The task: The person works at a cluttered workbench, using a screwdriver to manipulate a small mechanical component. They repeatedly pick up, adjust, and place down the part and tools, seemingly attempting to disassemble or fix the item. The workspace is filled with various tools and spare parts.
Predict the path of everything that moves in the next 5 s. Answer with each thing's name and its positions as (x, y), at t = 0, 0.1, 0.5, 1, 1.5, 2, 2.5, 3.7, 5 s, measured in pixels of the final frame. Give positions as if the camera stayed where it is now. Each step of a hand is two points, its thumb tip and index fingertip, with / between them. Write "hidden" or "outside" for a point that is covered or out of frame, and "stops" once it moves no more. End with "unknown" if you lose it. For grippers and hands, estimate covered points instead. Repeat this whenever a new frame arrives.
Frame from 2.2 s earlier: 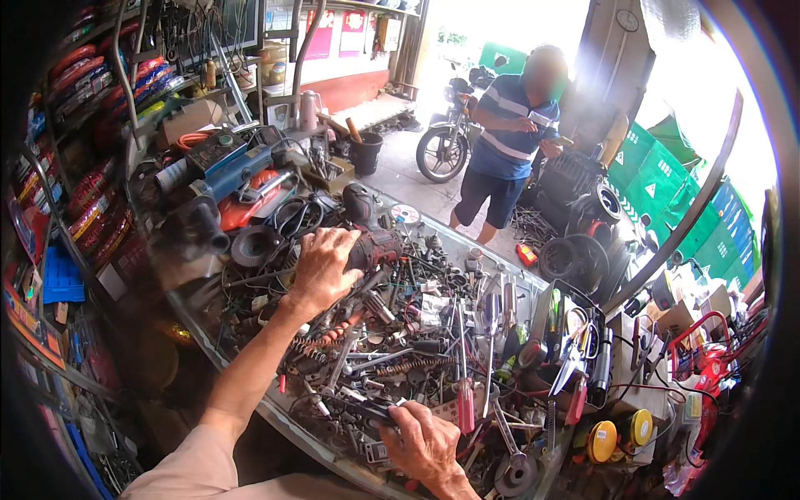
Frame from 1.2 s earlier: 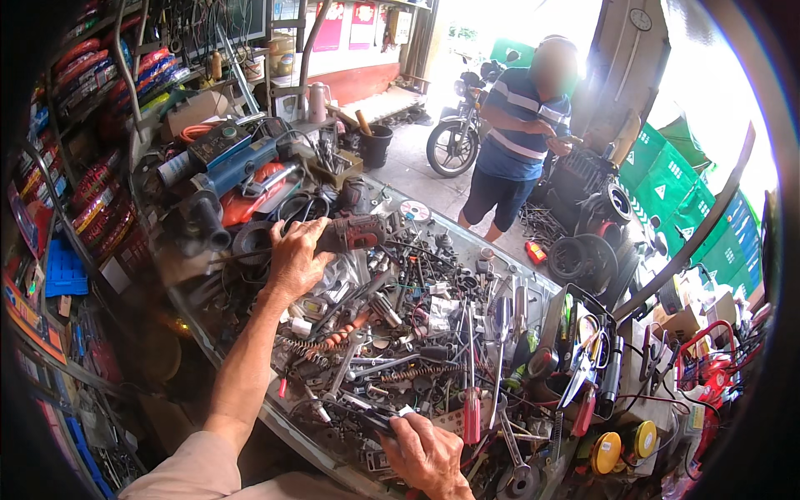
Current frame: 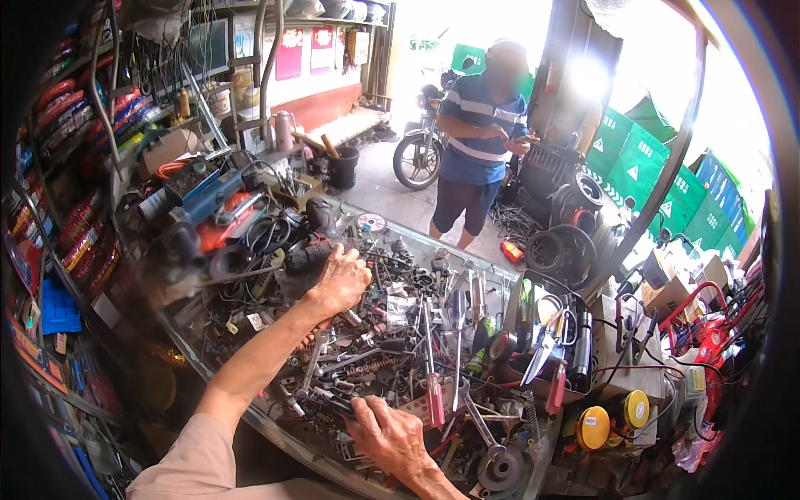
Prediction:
round black horn: (346, 407) (347, 407) (347, 409) (344, 404) (342, 406) (344, 405) (340, 404) (352, 407) (373, 295)
short steel rod bit: hidden hidden hidden hidden hidden (379, 250) (383, 260) (329, 303) (321, 296)
left hand: (359, 283)/(358, 282) (358, 283)/(358, 282) (359, 286)/(359, 282) (367, 270)/(370, 267) (370, 243)/(368, 234) (368, 255)/(367, 246) (374, 260)/(374, 256) (323, 293)/(330, 293) (324, 319)/(311, 279)
right hand: (353, 422)/(357, 400) (353, 421)/(357, 400) (355, 424)/(357, 402) (352, 419)/(356, 401) (352, 420)/(356, 398) (353, 419)/(357, 399) (351, 418)/(355, 399) (357, 418)/(362, 399) (364, 299)/(381, 290)

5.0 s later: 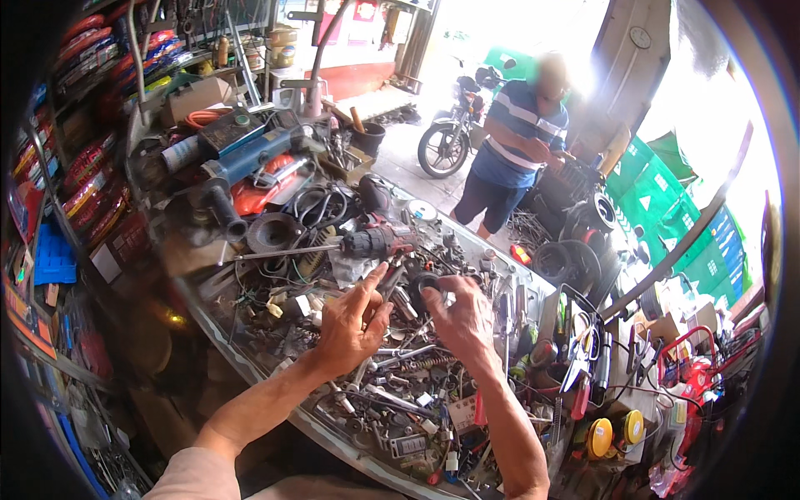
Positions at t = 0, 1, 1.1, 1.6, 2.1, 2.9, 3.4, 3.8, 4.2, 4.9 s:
short steel rod bit: (389, 286) (422, 347) (424, 347) (420, 334) (433, 345) (456, 363) (472, 391) (457, 407) (464, 404) (482, 417)
small metal fitting with hex nut: hidden hidden hidden hidden hidden hidden hidden (468, 412) (481, 405) (502, 421)
dark metal rod: hidden (499, 376) (512, 389) (516, 410) hidden hidden hidden hidden hidden hidden
left hand: (386, 311)/(383, 267) (412, 369)/(417, 358) (411, 370)/(415, 360) (411, 351)/(412, 343) (439, 400)/(431, 385) (438, 363)/(439, 354) (450, 386)/(461, 372) (463, 426)/(479, 413) (467, 422)/(475, 410) (468, 422)/(474, 408)
right hand: (428, 294)/(441, 286) (533, 366)/(530, 371) (545, 382)/(542, 383) (536, 403)/(537, 386) (510, 400)/(527, 380) (506, 401)/(523, 385) (484, 412)/(511, 390) (469, 428)/(467, 423) (486, 428)/(487, 421) (500, 420)/(502, 414)

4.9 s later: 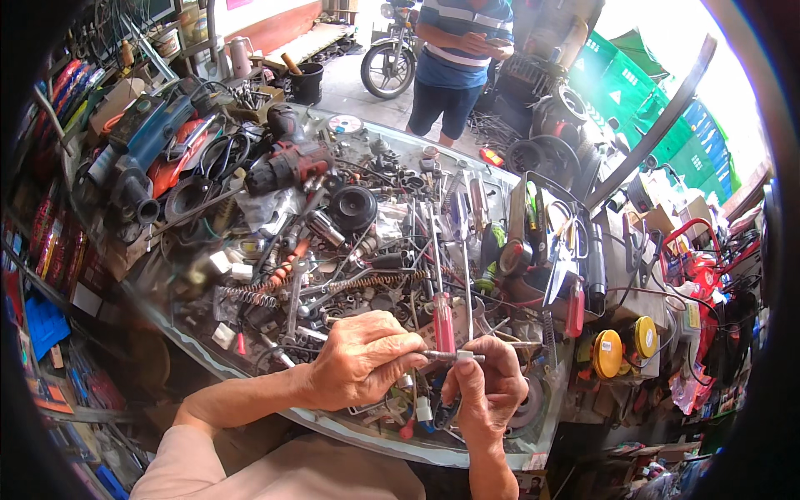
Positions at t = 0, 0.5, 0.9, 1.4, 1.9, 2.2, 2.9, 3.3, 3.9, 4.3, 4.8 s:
short steel rod bit: (439, 355) (432, 352) (428, 348) (428, 360) (416, 367) (418, 369) (404, 310) (401, 313) (404, 321) stops
small metal fitting with hex nut: (466, 357) (458, 355) (457, 353) (460, 365) (443, 372) (437, 368) (418, 305) (417, 307) (420, 319) stops
silver open-end wrench: (498, 347) (498, 347) (498, 347) (498, 347) (498, 347) (498, 347) (507, 345) (483, 368) (428, 368) (418, 368) (428, 371)
left hand: (422, 363)/(422, 346) (416, 358)/(418, 339) (410, 350)/(413, 342) (419, 381)/(427, 349) (421, 385)/(435, 361) (413, 367)/(432, 339) (393, 311)/(412, 302) (392, 311)/(410, 304) (395, 320)/(416, 311) (395, 318)/(414, 313) (395, 322)/(404, 339)
right hand: (461, 357)/(467, 346) (446, 365)/(459, 346) (439, 361)/(476, 324) (438, 369)/(450, 351) (425, 375)/(438, 356) (443, 372)/(457, 350) (524, 372)/(531, 363) (501, 401)/(505, 393) (435, 418)/(435, 398) (427, 419)/(434, 403) (464, 415)/(462, 389)

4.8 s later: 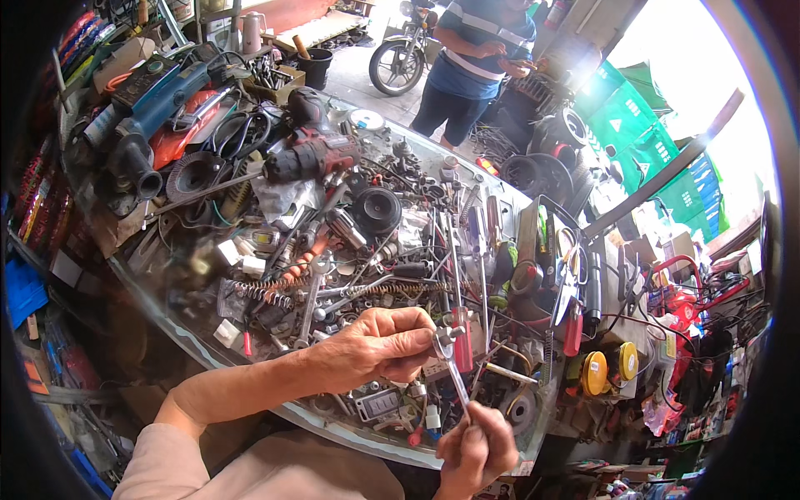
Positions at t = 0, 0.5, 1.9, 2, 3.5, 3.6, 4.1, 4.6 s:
short steel rod bit: (432, 336) (433, 352) (433, 346) (431, 340) (435, 342) (433, 338) (434, 334) hidden
small metal fitting with hex nut: (449, 334) (451, 349) (448, 347) (445, 340) (449, 339) (448, 333) (448, 330) (431, 427)
silver open-end wrench: (459, 384) (476, 384) (468, 405) (463, 407) (468, 400) (461, 400) (455, 399) (473, 395)
left hand: (429, 336)/(434, 352) (426, 344)/(439, 359) (433, 342)/(430, 361) (431, 337)/(429, 356) (426, 335)/(434, 345) (429, 336)/(436, 343) (430, 335)/(433, 350) (414, 418)/(415, 430)
right hand: (482, 425)/(479, 401) (511, 403)/(499, 387) (456, 421)/(479, 407) (459, 432)/(480, 411) (474, 451)/(479, 426) (467, 447)/(472, 423) (461, 450)/(461, 417) (511, 371)/(502, 371)

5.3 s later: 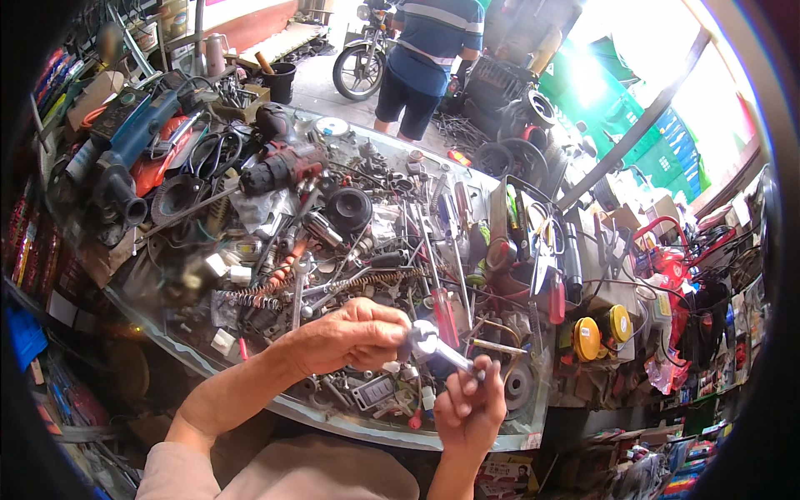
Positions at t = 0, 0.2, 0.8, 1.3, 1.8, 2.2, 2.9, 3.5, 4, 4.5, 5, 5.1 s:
short steel rod bit: hidden hidden (410, 321) (414, 351) (415, 326) (399, 300) (405, 316) (397, 300) (403, 305) (413, 320) (424, 338) (422, 333)
small metal fitting with hex nut: (422, 337) (427, 396) (422, 319) (429, 349) (427, 327) (405, 299) (419, 327) (481, 323) (476, 326) (447, 331) (450, 336) (444, 339)
silver open-end wrench: (458, 360) (457, 359) (459, 365) (488, 345) (486, 336) (508, 311) (424, 368) (497, 370) (490, 372) (469, 374) (491, 380) (486, 381)
left hand: (401, 331)/(403, 350) (412, 386)/(401, 401) (400, 322)/(402, 334) (399, 341)/(404, 359) (414, 324)/(412, 323) (392, 287)/(396, 312) (411, 317)/(408, 336) (347, 242)/(426, 279) (348, 244)/(431, 280) (378, 274)/(438, 309) (414, 344)/(433, 333) (416, 343)/(434, 329)
right hand: (499, 367)/(477, 359) (488, 335)/(472, 337) (481, 387)/(473, 372) (528, 334)/(506, 339) (518, 329)/(499, 329) (501, 322)/(505, 301) (417, 355)/(430, 319) (474, 331)/(494, 315) (465, 338)/(491, 313) (443, 340)/(460, 326) (442, 349)/(461, 334) (436, 351)/(457, 335)

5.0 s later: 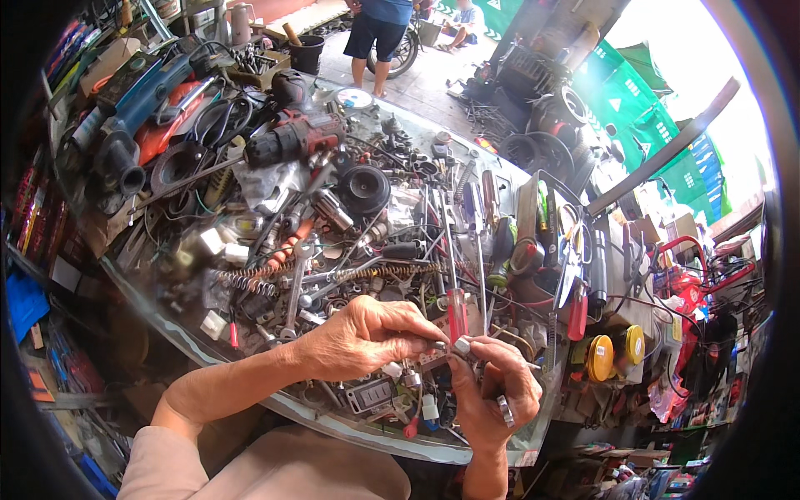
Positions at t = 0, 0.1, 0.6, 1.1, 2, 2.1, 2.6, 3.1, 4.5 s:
short steel rod bit: (432, 345) (431, 339) (426, 338) (429, 350) (398, 325) (399, 323) (420, 319) (447, 350) (450, 369)
small metal fitting with hex nut: (462, 346) (455, 349) (448, 350) (445, 358) (435, 363) (435, 364) (433, 358) hidden hidden
silver open-end wrench: (500, 401) (494, 401) (482, 397) (473, 401) (462, 407) (460, 408) (457, 403) (491, 391) (516, 399)
left hand: (421, 351)/(443, 340) (423, 350)/(445, 337) (424, 348)/(443, 335) (422, 353)/(441, 333) (424, 352)/(425, 325) (421, 349)/(422, 335) (424, 348)/(441, 342) (437, 382)/(429, 373) (425, 381)/(448, 362)
right hand: (451, 359)/(475, 347) (445, 360)/(470, 348) (440, 364)/(459, 345) (436, 368)/(456, 351) (423, 371)/(443, 361) (422, 371)/(443, 363) (424, 367)/(439, 357) (452, 356)/(478, 333) (454, 371)/(482, 352)

